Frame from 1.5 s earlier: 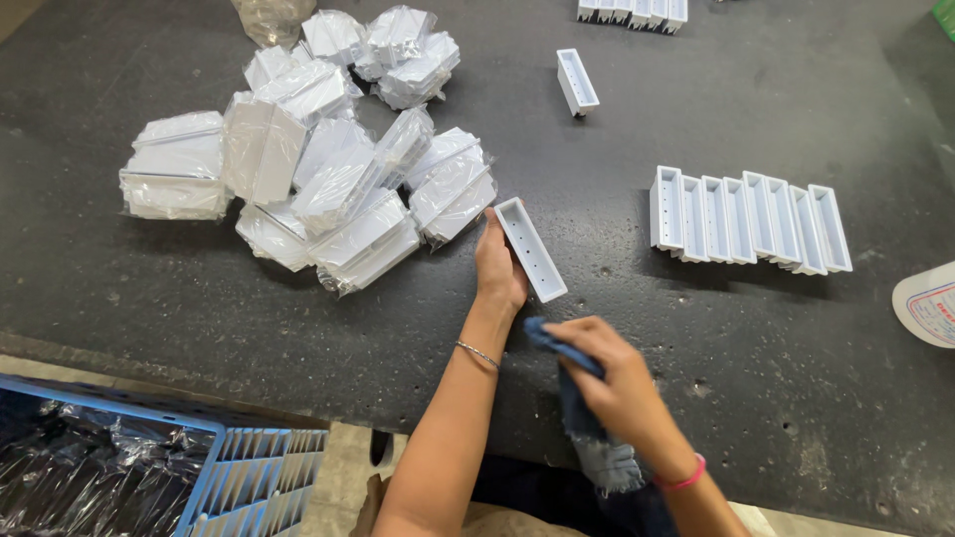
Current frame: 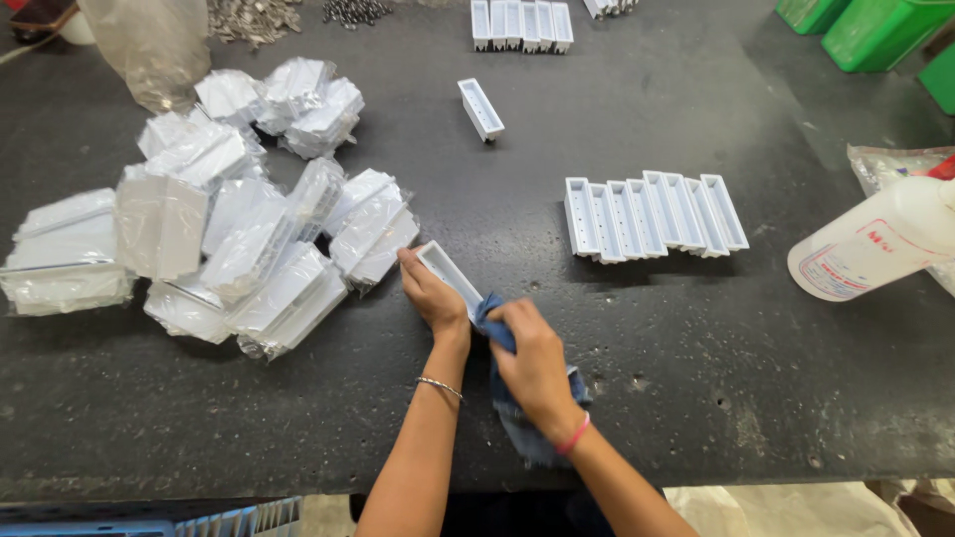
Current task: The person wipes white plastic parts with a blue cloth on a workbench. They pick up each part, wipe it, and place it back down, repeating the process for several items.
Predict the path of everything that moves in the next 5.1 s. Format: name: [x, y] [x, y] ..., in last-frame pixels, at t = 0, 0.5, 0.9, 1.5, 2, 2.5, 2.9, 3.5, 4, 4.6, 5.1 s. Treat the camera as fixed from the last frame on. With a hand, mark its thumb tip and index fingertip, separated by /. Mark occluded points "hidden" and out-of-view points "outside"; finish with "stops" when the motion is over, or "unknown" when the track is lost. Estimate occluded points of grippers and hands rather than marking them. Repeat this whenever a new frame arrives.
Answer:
blue cloth: [516, 391] [585, 308] [704, 224] [726, 234] [717, 240] [735, 239] [745, 238] [712, 244] [606, 264] [588, 262] [570, 272]
white rectangular plastic part: [452, 282] [454, 285] [454, 281] [454, 269] [461, 226] [456, 133] [468, 113] stops
white rectangular plastic part: [579, 216] [579, 216] [579, 216] [579, 216] [579, 216] [579, 216] [579, 216] [579, 217] [534, 239] [558, 269] [562, 265]
left hand: [398, 255]/[434, 251] [396, 251]/[435, 247] [397, 246]/[438, 242] [407, 243]/[423, 225] [470, 250]/[431, 216] [475, 149]/[451, 139] [491, 132]/[468, 104] [570, 215]/[561, 220] [515, 210]/[530, 203] [560, 225]/[566, 218] [562, 223]/[570, 215]
right hand: [491, 338]/[491, 320] [582, 256]/[589, 244] [733, 183]/[742, 177] [767, 203]/[772, 202] [768, 201]/[780, 202] [787, 199]/[798, 199] [798, 197]/[810, 198] [761, 199]/[771, 198] [617, 215]/[616, 196] [577, 238]/[577, 215] [570, 257]/[565, 242]

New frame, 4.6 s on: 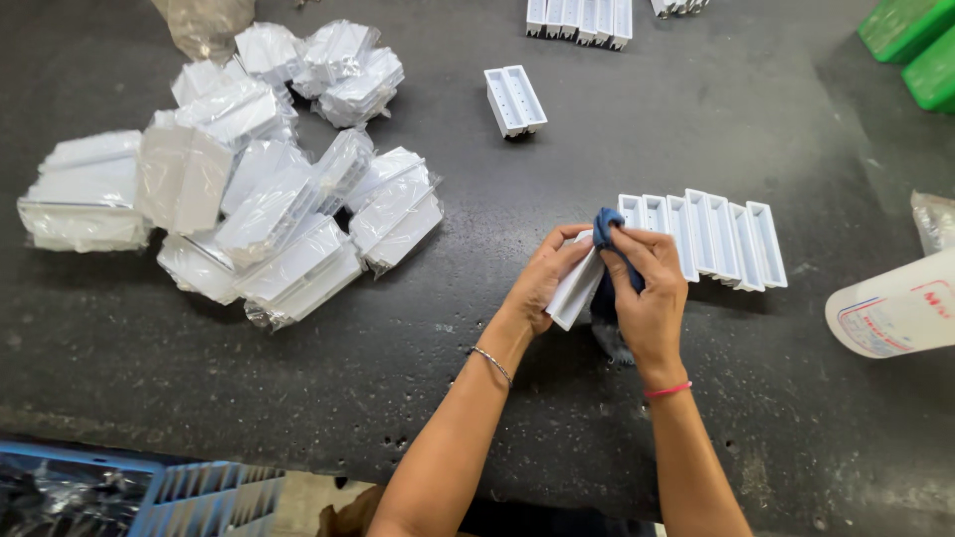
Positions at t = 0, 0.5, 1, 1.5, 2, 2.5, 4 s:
blue cloth: [609, 283] [589, 292] [575, 358] [601, 302] [596, 315] [579, 373] [603, 274]
white rectangular plastic part: [576, 283] [581, 280] [579, 253] [583, 264] [584, 266] [568, 257] [586, 266]
left hand: [586, 237]/[592, 231] [588, 237]/[597, 229] [568, 225]/[578, 218] [571, 218]/[591, 211] [575, 226]/[595, 221] [546, 224]/[560, 219] [584, 240]/[590, 220]
right hand: [602, 256]/[605, 233] [591, 277]/[588, 261] [561, 326]/[558, 304] [603, 262]/[599, 246] [598, 278]/[594, 258] [575, 327]/[578, 306] [612, 227]/[621, 214]

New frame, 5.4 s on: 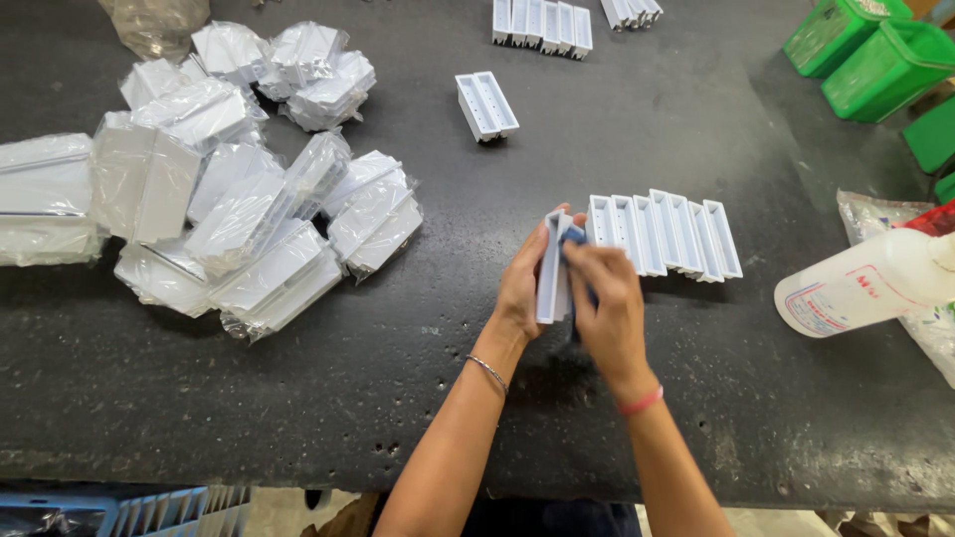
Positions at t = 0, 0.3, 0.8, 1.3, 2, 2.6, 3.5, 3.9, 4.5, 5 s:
blue cloth: [576, 276] [569, 391] [590, 375] [603, 360] [562, 257] [593, 407] stops
white rectangular plastic part: [552, 268] [548, 256] [540, 250] [539, 257] [558, 243] [521, 256] [531, 262] [494, 221] [460, 139] [464, 110]
left hand: [540, 226]/[567, 208] [527, 220]/[555, 201] [511, 220]/[542, 220] [505, 217]/[537, 214] [535, 227]/[564, 237] [501, 215]/[538, 215] [518, 218]/[507, 189] [480, 224]/[457, 181] [483, 158]/[464, 131] [485, 136]/[470, 85]
right hand: [572, 271]/[566, 242] [562, 377]/[544, 353] [592, 343]/[585, 324] [619, 325]/[614, 304] [555, 270]/[559, 237] [598, 368]/[596, 344] [606, 366]/[605, 347] [606, 366]/[606, 346] [599, 361]/[601, 343] [598, 361]/[598, 343]

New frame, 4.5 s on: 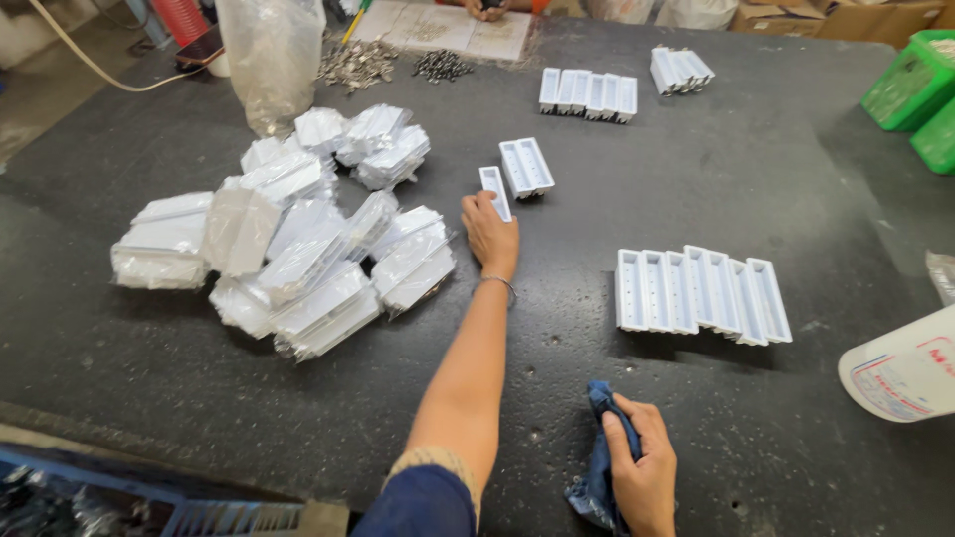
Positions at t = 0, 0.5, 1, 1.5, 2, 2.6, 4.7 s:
blue cloth: [598, 459] [597, 461] [602, 460] [783, 443] outside outside [936, 395]
white rectangular plastic part: [495, 195] [499, 170] stops
white rectangular plastic part: [630, 289] [630, 289] [625, 291] [525, 286] [533, 285] [551, 283] [567, 292]
white plastic bottle with red label: [904, 367] [904, 367] [904, 367] [904, 367] [915, 352] [905, 355] [827, 366]
left hand: [511, 212]/[492, 189] [509, 193]/[496, 150] [627, 289]/[607, 287] [514, 262]/[537, 261] [517, 262]/[532, 262] [529, 258]/[537, 258] [546, 260]/[568, 251]
right hand: [609, 418]/[613, 399] [606, 417]/[608, 398] [616, 421]/[620, 404] [869, 402]/[859, 398] outside outside [947, 293]/[954, 285]

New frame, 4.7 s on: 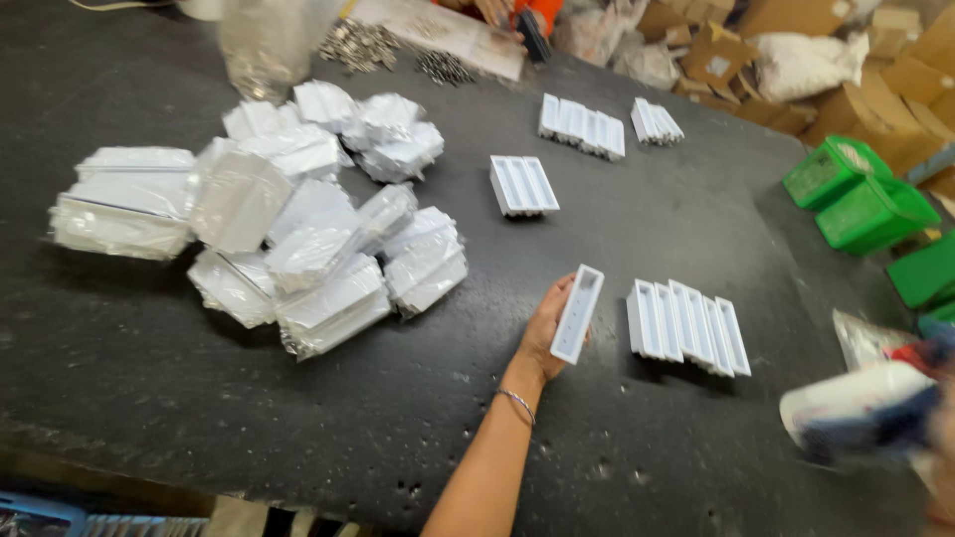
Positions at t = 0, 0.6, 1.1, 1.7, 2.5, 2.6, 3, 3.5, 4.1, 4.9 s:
blue cloth: [873, 430] [606, 322] [577, 408] [605, 315] [584, 412] [583, 412] [616, 371] [641, 341] [617, 434] [607, 481]
white rectangular plastic part: [576, 313] [578, 333] [575, 324] [571, 325] [566, 315] [566, 314] [598, 333] [612, 351] [606, 342] [574, 324]
left hand: [568, 282]/[584, 275] [576, 288]/[587, 283] [573, 288]/[585, 285] [568, 287]/[581, 285] [544, 279]/[553, 273] [545, 279]/[555, 274] [586, 293]/[598, 291] [614, 308]/[622, 305] [603, 305]/[612, 302] [566, 285]/[595, 294]
right hand: [889, 350]/[890, 344] [603, 292]/[609, 274] [569, 393]/[562, 375] [600, 320]/[601, 305] [580, 372]/[587, 359] [582, 373]/[587, 359] [612, 353]/[619, 342] [638, 311]/[645, 295] [604, 408]/[602, 390] [621, 435]/[610, 422]

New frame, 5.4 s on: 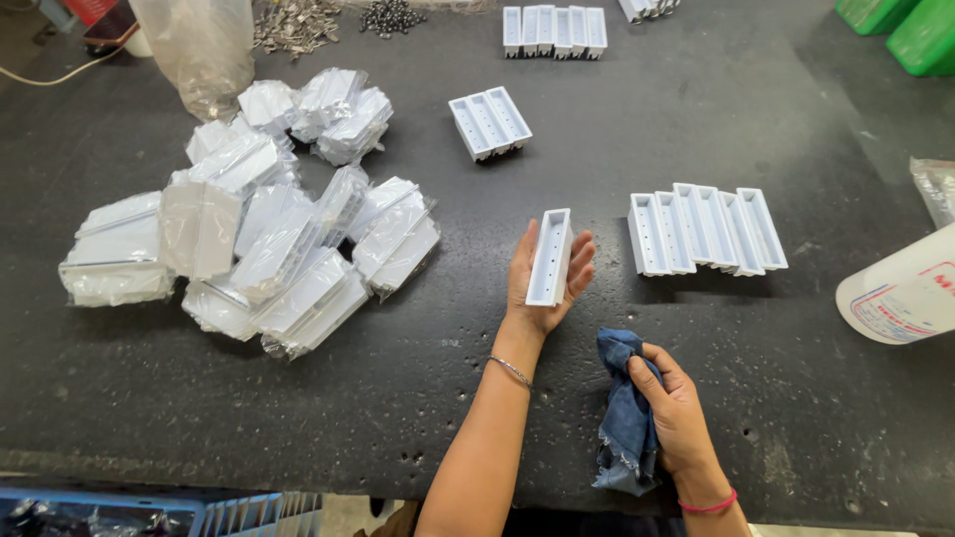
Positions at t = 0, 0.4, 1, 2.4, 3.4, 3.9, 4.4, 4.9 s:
blue cloth: [627, 412] [626, 410] [626, 410] [565, 315] [620, 397] [667, 394] [661, 404] [655, 406]
white rectangular plastic part: [549, 258] [547, 255] [545, 256] [571, 266] [563, 261] [550, 262] [553, 263] [541, 264]
left hand: [528, 224]/[567, 227] [520, 225]/[564, 226] [532, 227]/[565, 221] [567, 236]/[588, 212] [549, 225]/[564, 202] [534, 229]/[535, 206] [513, 227]/[506, 206] [544, 263]/[524, 232]
right hand: [633, 364]/[622, 351] [635, 361]/[622, 350] [636, 361]/[623, 349] [556, 307]/[554, 289] [602, 348]/[596, 328] [682, 332]/[675, 315] [674, 338]/[667, 320] [668, 340]/[660, 324]

